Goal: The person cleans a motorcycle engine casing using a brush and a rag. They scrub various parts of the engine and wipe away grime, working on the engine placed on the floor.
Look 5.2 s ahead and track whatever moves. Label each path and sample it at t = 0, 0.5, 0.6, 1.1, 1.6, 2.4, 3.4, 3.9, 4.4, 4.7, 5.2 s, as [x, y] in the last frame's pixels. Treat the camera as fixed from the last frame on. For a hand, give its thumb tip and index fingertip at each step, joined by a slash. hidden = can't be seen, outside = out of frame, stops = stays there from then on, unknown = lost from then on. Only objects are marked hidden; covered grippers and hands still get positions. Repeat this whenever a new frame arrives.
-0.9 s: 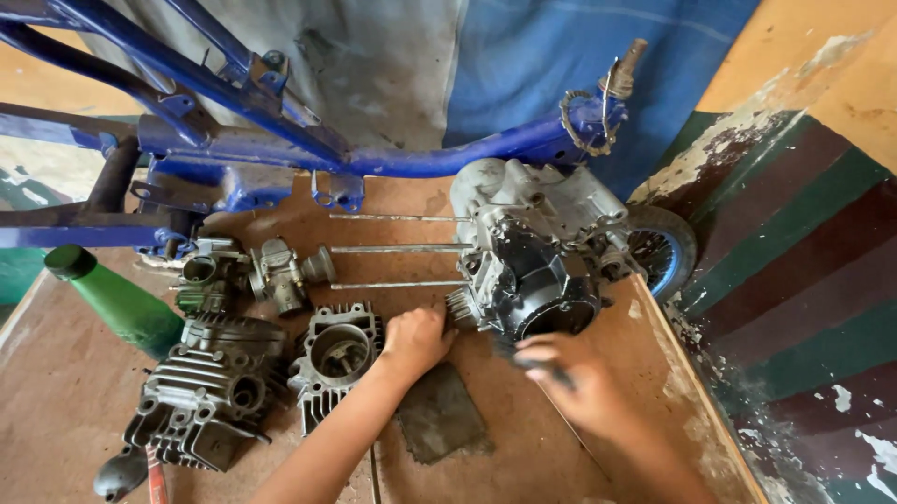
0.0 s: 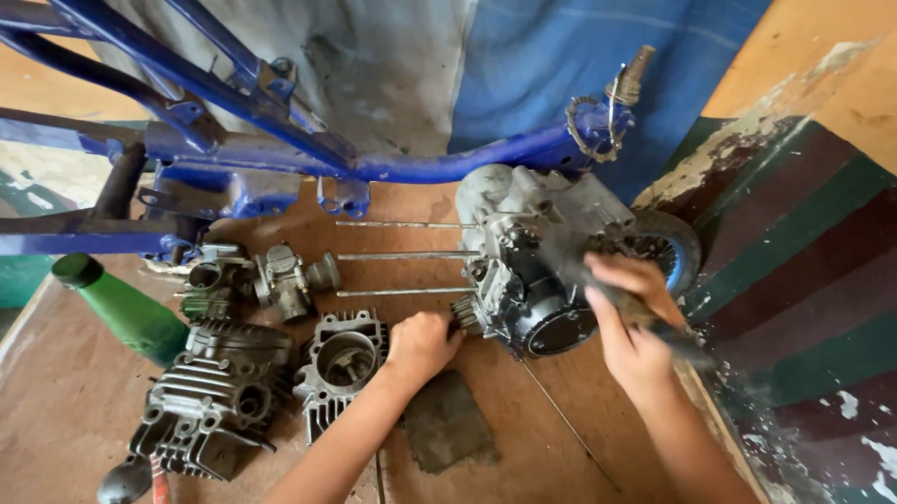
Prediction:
paintbrush with dark handle: [624, 304] [484, 370] [469, 417] [506, 412] [506, 412] [506, 412] [538, 399] [712, 327] [647, 307] [710, 304] [652, 306]
dirty gray rag: [447, 423] [447, 423] [447, 423] [447, 423] [447, 423] [447, 423] [513, 425] [559, 431] stops
left hand: [459, 336]/[443, 332] [473, 332]/[483, 319] [477, 329]/[487, 314] [495, 339]/[500, 316] [497, 339]/[501, 319] [493, 338]/[501, 326] [489, 336]/[487, 324] [492, 342]/[488, 332] stops
right hand: [585, 284]/[587, 269] [498, 354]/[482, 351] [488, 412]/[468, 392] [535, 391]/[526, 378] [607, 271]/[609, 275] [615, 313]/[623, 328] [534, 397]/[527, 378] [682, 311]/[689, 300] [626, 298]/[626, 293] [694, 280]/[705, 277] [622, 294]/[634, 291]

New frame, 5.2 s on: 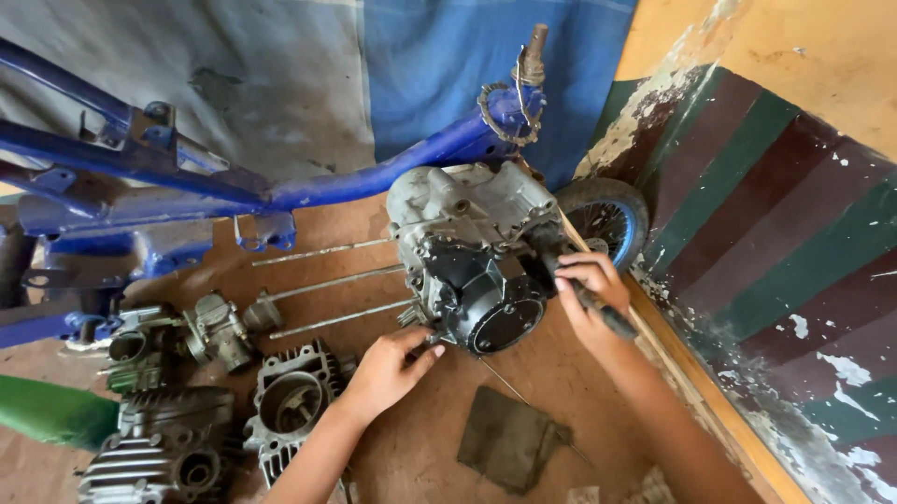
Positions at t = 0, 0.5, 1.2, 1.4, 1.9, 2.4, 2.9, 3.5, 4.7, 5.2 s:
paintbrush with dark handle: [580, 284] [597, 299] [628, 296] [597, 292] [599, 276] [615, 271] [615, 258] [647, 248] [605, 248] [617, 239]
left hand: [435, 355]/[434, 345] [436, 353]/[434, 345] [434, 356]/[433, 343] [435, 354]/[433, 338] [432, 357]/[432, 345] [436, 356]/[434, 342] [415, 327]/[400, 301] [545, 263]/[525, 191] [471, 226]/[462, 222] [456, 220]/[442, 215]
right hand: [553, 277]/[564, 272] [570, 292]/[576, 276] [610, 284]/[613, 272] [575, 291]/[578, 272] [588, 271]/[592, 256] [587, 264]/[599, 245] [595, 252]/[605, 236] [609, 233]/[618, 206] [559, 246]/[571, 226] [576, 234]/[595, 228]

